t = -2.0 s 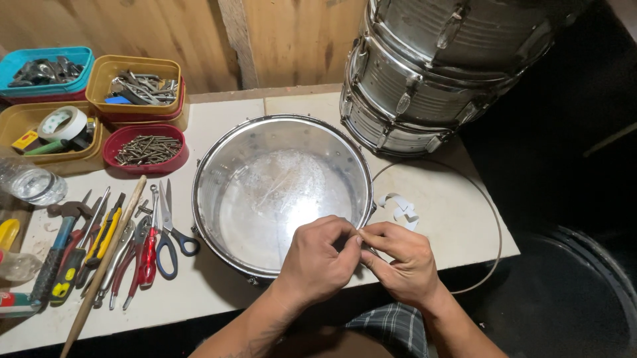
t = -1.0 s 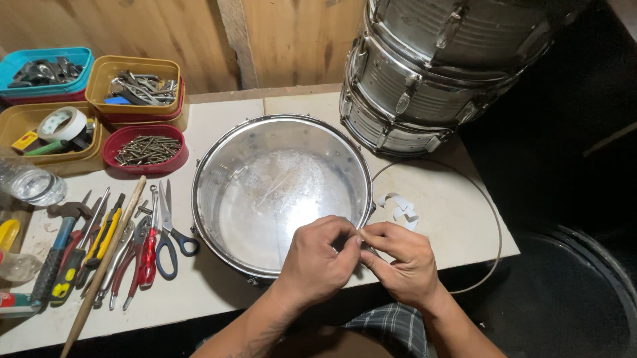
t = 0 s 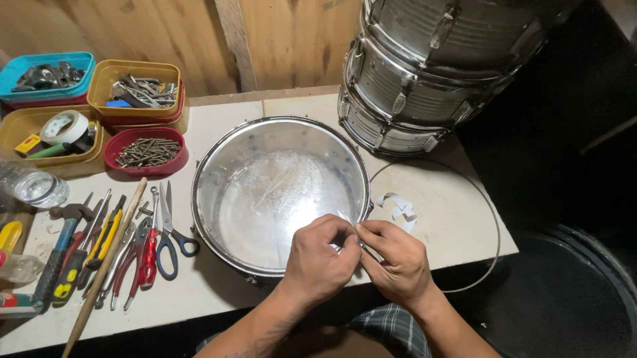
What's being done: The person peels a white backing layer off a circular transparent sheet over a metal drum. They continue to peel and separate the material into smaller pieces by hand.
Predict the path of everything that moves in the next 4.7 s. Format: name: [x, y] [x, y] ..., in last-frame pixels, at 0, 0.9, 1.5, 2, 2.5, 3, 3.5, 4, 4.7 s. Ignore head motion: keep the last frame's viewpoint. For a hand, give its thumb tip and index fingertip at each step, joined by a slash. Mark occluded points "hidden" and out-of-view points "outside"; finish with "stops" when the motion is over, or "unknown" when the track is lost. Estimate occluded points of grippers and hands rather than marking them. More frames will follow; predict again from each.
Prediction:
circular transparent plastic sheet: [357, 248] [357, 249] [358, 249] [360, 251] [363, 254] stops
right hand: [355, 243]/[355, 227] [355, 246]/[355, 228] [353, 248]/[353, 232] [357, 252]/[357, 232] stops

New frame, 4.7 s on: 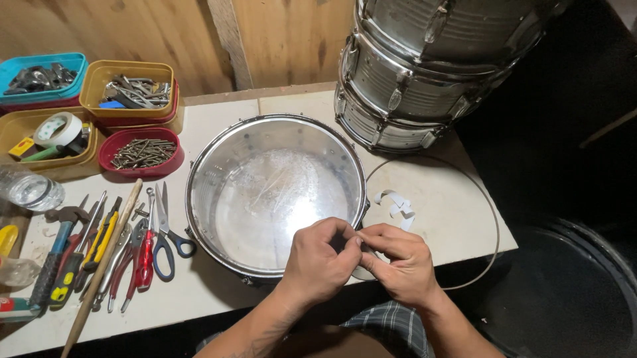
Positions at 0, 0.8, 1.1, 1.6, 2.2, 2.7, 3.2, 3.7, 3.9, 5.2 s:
circular transparent plastic sheet: [361, 253] [361, 252] [361, 251] [362, 251] [360, 251] [360, 250] [360, 249] [360, 249] [360, 249] [435, 244]
right hand: [355, 254]/[353, 237] [358, 253]/[357, 236] [357, 253]/[356, 236] [356, 253]/[356, 235] [356, 252]/[356, 234] [356, 253]/[355, 235] [356, 248]/[355, 231] [354, 249]/[351, 233] [354, 255]/[354, 234] [457, 230]/[455, 224]

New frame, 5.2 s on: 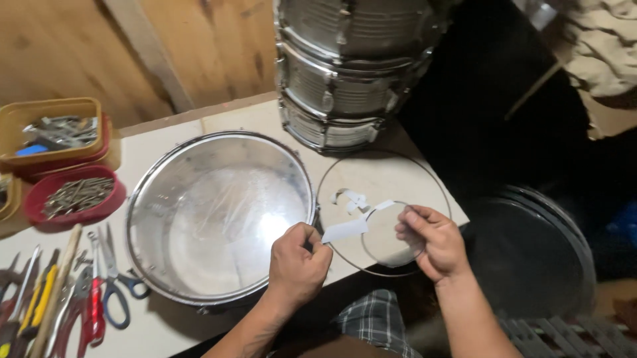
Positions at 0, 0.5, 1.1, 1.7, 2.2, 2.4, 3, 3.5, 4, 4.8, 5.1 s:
circular transparent plastic sheet: [392, 234] [450, 235] [409, 251] [375, 286] [344, 206] [348, 210] [346, 213] stops
white backing strip: [344, 231] [363, 199] [355, 198] [355, 198] hidden hidden hidden hidden hidden hidden hidden
left hand: [319, 251]/[315, 253] [364, 209]/[362, 212] [394, 230]/[394, 214] [361, 260]/[363, 237] [317, 215]/[306, 201] [321, 224]/[311, 213] [331, 252]/[332, 246] [329, 251]/[329, 252] [325, 253]/[324, 255] [323, 255]/[323, 259] [321, 255]/[322, 260]
right hand: [409, 217]/[407, 211] [473, 227]/[473, 215] [427, 244]/[423, 224] [384, 272]/[368, 225] [358, 259]/[349, 236] [340, 243]/[334, 234] [349, 241]/[346, 241] [348, 246]/[349, 235] [347, 252]/[347, 236] stops

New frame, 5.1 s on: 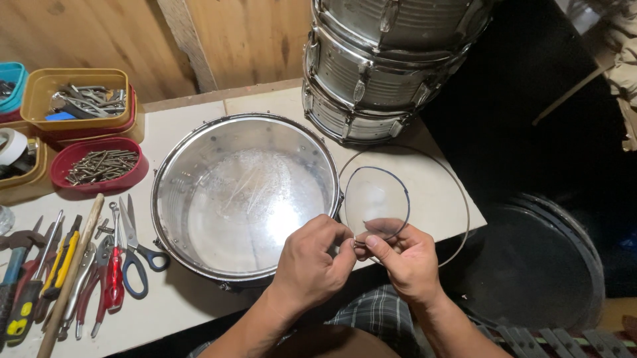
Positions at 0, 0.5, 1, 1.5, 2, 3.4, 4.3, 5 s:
left hand: [349, 240]/[349, 245] [350, 241]/[353, 246] [351, 242]/[352, 247] [352, 243]/[352, 247] [356, 245]/[355, 248] stops
right hand: [370, 241]/[368, 226] [372, 241]/[370, 228] [371, 246]/[370, 233] [372, 246]/[372, 232] [373, 248]/[375, 233] [373, 250]/[374, 240] stops

